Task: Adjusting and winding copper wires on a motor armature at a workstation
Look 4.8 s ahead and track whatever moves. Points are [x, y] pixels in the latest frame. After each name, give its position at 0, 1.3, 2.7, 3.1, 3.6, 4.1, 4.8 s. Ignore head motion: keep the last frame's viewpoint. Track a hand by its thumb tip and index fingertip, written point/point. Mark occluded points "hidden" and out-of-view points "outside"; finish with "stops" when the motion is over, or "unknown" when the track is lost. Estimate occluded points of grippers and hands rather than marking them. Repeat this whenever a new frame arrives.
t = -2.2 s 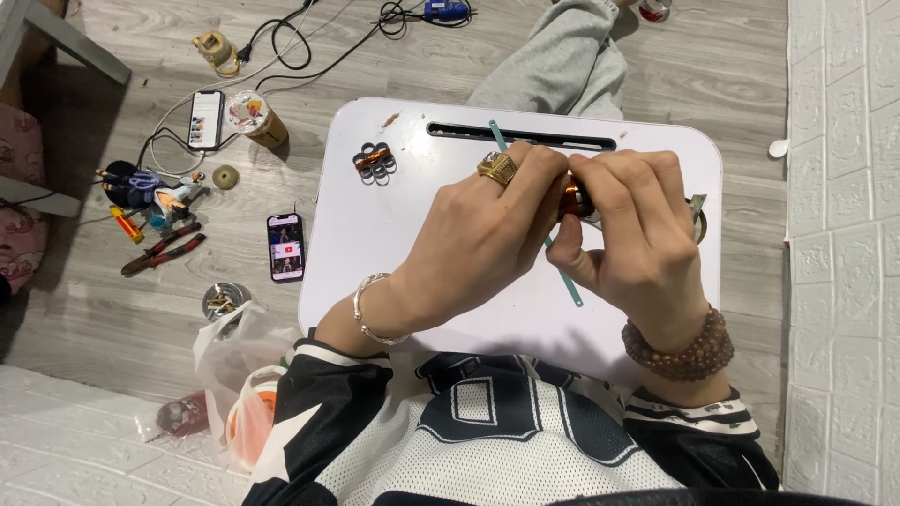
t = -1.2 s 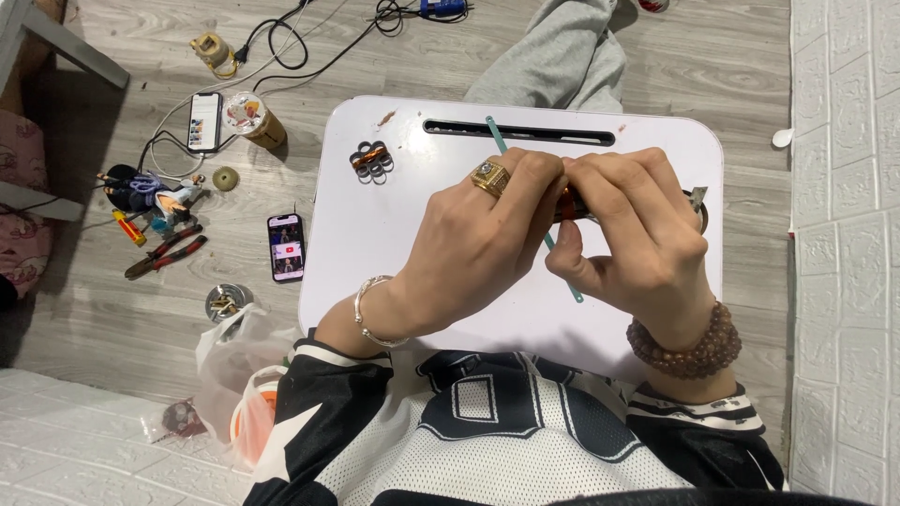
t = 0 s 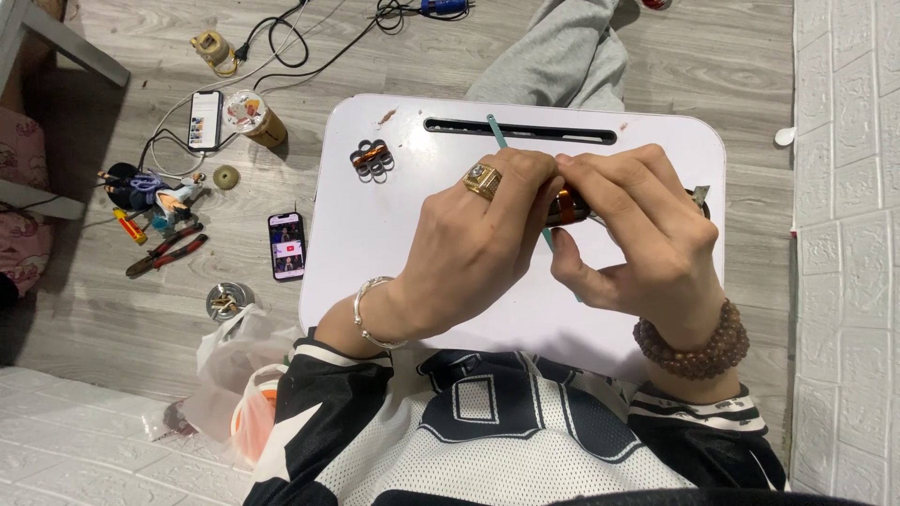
copper-wound motor armature: [567, 205] [571, 209] [607, 204] [611, 204] [579, 207] [562, 210] [555, 212]
left hand: [550, 177]/[548, 170] [552, 186]/[551, 181] [583, 203]/[589, 181] [583, 199]/[588, 182] [559, 176]/[567, 165] [548, 165]/[562, 158] [557, 162]/[553, 144]
right hand: [564, 213]/[565, 160] [574, 209]/[566, 176] [600, 206]/[585, 186] [599, 202]/[586, 186] [577, 222]/[573, 178] [563, 229]/[561, 206] [556, 229]/[555, 186]

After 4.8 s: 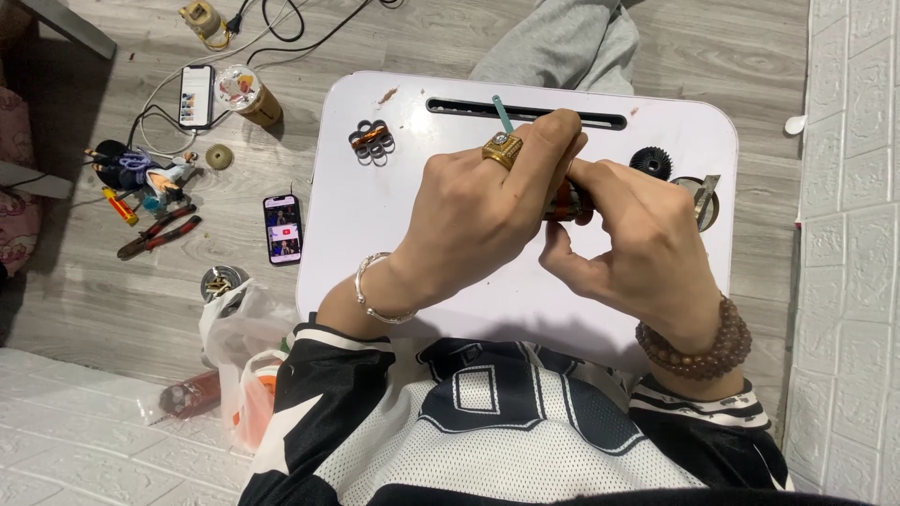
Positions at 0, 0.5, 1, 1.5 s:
right hand: [566, 219]/[567, 173] [571, 218]/[567, 182] [572, 222]/[571, 198] [574, 222]/[572, 199]

